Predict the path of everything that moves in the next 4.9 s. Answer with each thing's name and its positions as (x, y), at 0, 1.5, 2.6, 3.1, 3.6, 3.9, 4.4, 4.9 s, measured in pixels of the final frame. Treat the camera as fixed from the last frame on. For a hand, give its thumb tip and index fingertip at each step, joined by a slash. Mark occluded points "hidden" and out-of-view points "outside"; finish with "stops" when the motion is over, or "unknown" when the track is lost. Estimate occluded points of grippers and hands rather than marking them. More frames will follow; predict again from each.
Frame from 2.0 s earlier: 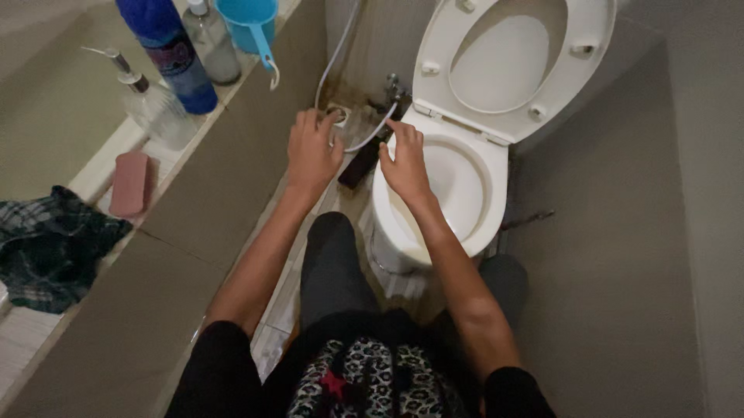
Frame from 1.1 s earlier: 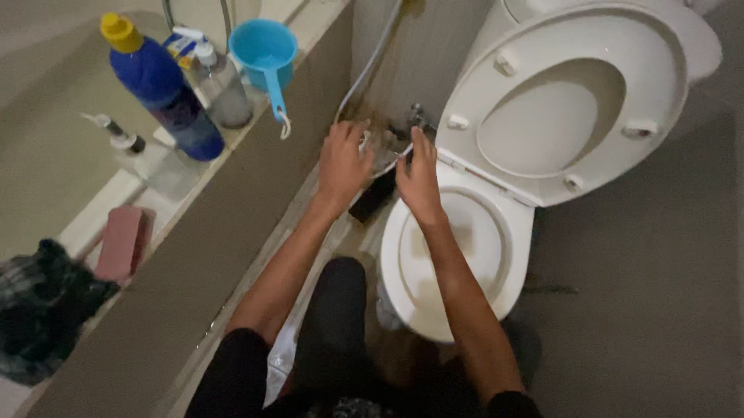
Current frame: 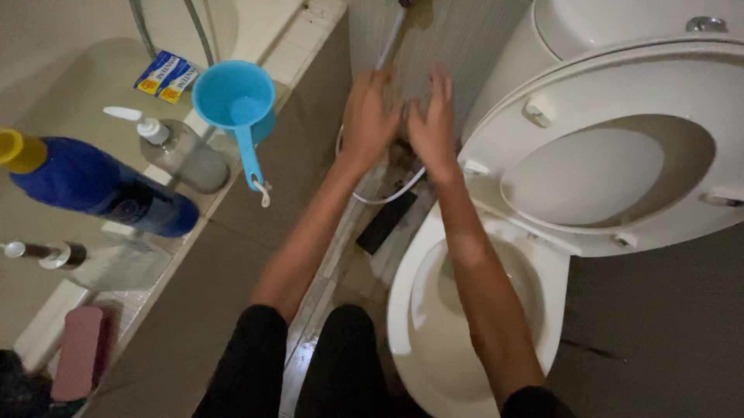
white handheld bidet sprayer: hidden outside (415, 228) (430, 342) outside outside outside outside
left hand: (397, 100)/(387, 69) outside (399, 217)/(385, 162) (411, 341)/(417, 308) outside/(432, 414) outside outside outside
right hand: (416, 97)/(434, 62) outside (418, 247)/(441, 229) (441, 373)/(456, 360) outside/(468, 416) (446, 415)/(446, 386) (432, 407)/(435, 402) outside/(482, 409)

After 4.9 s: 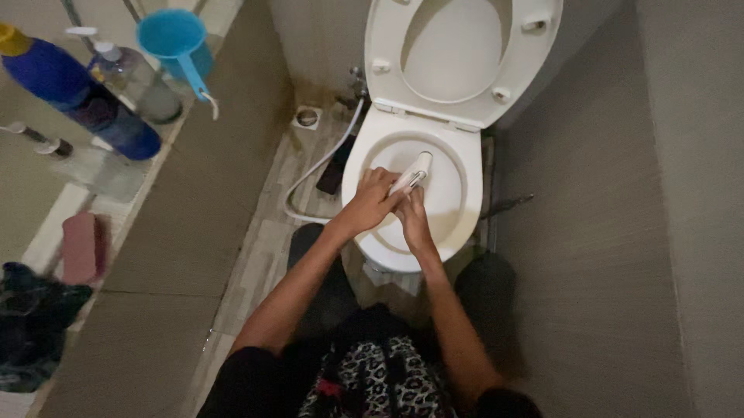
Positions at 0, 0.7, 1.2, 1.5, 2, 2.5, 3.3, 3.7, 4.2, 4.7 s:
white handheld bidet sprayer: (410, 175) (443, 196) (469, 219) (474, 220) (467, 228) (436, 214) (410, 214) (423, 228) (426, 235) (429, 245)
left hand: (403, 193)/(401, 177) (448, 209)/(433, 199) (471, 232)/(464, 210) (473, 238)/(471, 209) (457, 241)/(461, 221) (435, 228)/(430, 206) (407, 226)/(404, 206) (421, 240)/(420, 222) (424, 247)/(422, 228) (429, 257)/(426, 239)
right hand: (405, 194)/(402, 182) (439, 212)/(430, 204) (481, 218)/(465, 213) (486, 227)/(473, 219) (476, 236)/(468, 227) (472, 209)/(464, 196) (461, 242)/(457, 221) (467, 244)/(477, 216) (453, 235)/(478, 212) (462, 224)/(484, 206)

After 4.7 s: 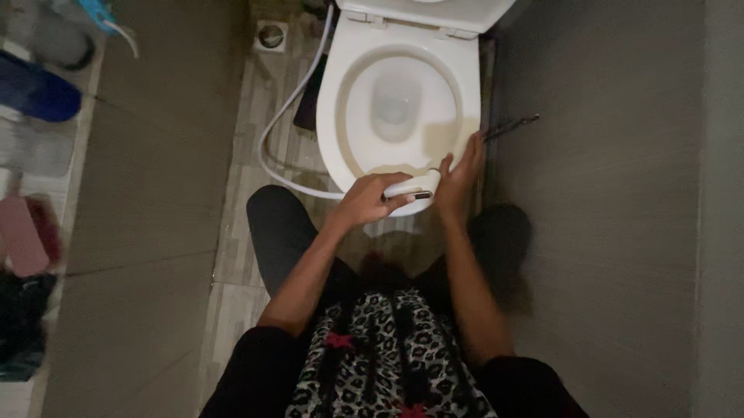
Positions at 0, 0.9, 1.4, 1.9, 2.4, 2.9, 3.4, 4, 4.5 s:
white handheld bidet sprayer: (413, 186) (426, 154) (429, 149) (429, 166) (429, 175) (430, 152) (430, 150) (430, 162) (423, 142)
left hand: (413, 200)/(408, 179) (433, 163)/(428, 144) (433, 162)/(428, 144) (428, 179)/(427, 166) (429, 188)/(427, 174) (433, 162)/(429, 149) (435, 163)/(427, 145) (432, 174)/(430, 155) (426, 154)/(417, 134)
right hand: (450, 155)/(474, 132) (460, 111)/(467, 80) (461, 105)/(472, 73) (457, 144)/(480, 118) (443, 151)/(479, 127) (457, 120)/(488, 87) (463, 108)/(485, 77) (444, 146)/(475, 120) (455, 114)/(471, 80)

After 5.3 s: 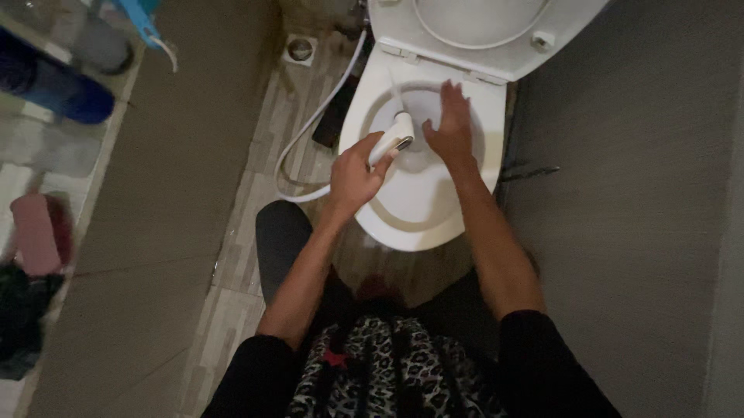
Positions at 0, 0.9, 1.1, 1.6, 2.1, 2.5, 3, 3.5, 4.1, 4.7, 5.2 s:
white handheld bidet sprayer: (392, 138) (319, 178) (321, 188) (337, 212) (346, 226) (383, 236) (436, 222) (450, 194) (452, 196) (468, 176) (467, 143)
left hand: (395, 153)/(386, 134) (314, 182)/(316, 176) (315, 191)/(315, 188) (338, 212)/(335, 210) (348, 223)/(346, 223) (384, 235)/(384, 233) (438, 222)/(435, 218) (455, 194)/(449, 191) (456, 199)/(452, 192) (472, 181)/(467, 171) (468, 150)/(461, 136)
right hand: (429, 123)/(448, 83) (341, 178)/(332, 152) (344, 196)/(339, 164) (366, 221)/(375, 190) (365, 230)/(368, 200) (409, 244)/(411, 229) (468, 203)/(464, 182) (481, 165)/(512, 130) (479, 166)/(504, 150) (485, 153)/(513, 134) (493, 135)/(493, 93)

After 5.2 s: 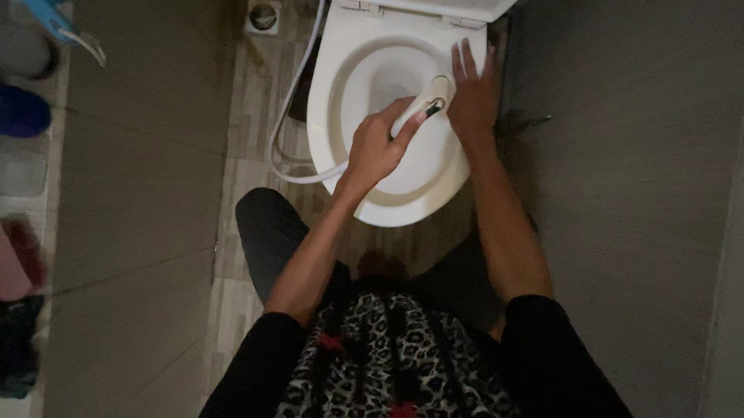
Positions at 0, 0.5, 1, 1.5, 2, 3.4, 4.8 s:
white handheld bidet sprayer: (423, 106) (422, 154) (423, 174) (417, 152) (385, 85) (439, 164) (428, 184)
left hand: (423, 114)/(418, 99) (422, 160)/(418, 149) (428, 177)/(422, 169) (419, 152)/(417, 147) (380, 95)/(382, 82) (437, 170)/(431, 166) (431, 185)/(424, 184)
right hand: (467, 93)/(459, 44) (459, 119)/(484, 79) (434, 173)/(476, 146) (448, 129)/(484, 96) (457, 93)/(493, 42) (446, 146)/(450, 131) (454, 137)/(483, 102)

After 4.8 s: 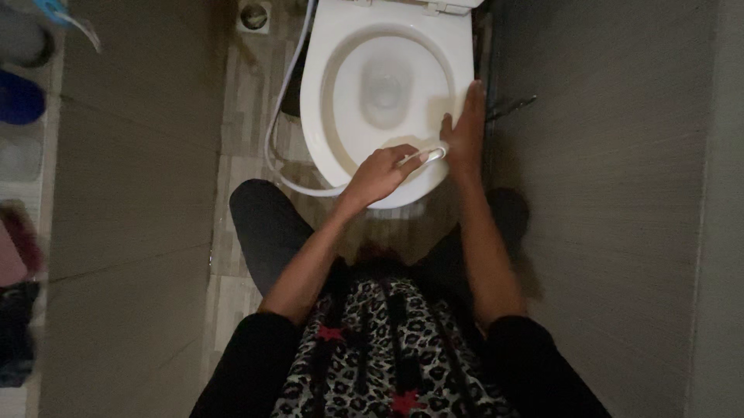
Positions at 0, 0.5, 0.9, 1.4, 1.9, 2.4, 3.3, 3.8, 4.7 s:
white handheld bidet sprayer: (423, 156) (408, 190) (395, 209) (374, 174) (319, 117) (332, 93) (415, 101) (424, 110) (423, 103)
left hand: (425, 155)/(419, 158) (413, 192)/(404, 189) (401, 212)/(390, 204) (376, 177)/(369, 169) (315, 122)/(316, 112) (332, 102)/(328, 87) (419, 108)/(409, 90) (423, 122)/(417, 102) (426, 112)/(417, 94)
right hand: (449, 116)/(476, 81) (446, 154)/(465, 123) (442, 162)/(459, 134) (437, 157)/(451, 130) (439, 142)/(463, 112) (444, 120)/(470, 86) (446, 103)/(472, 57) (444, 106)/(475, 64) (454, 112)/(472, 73)

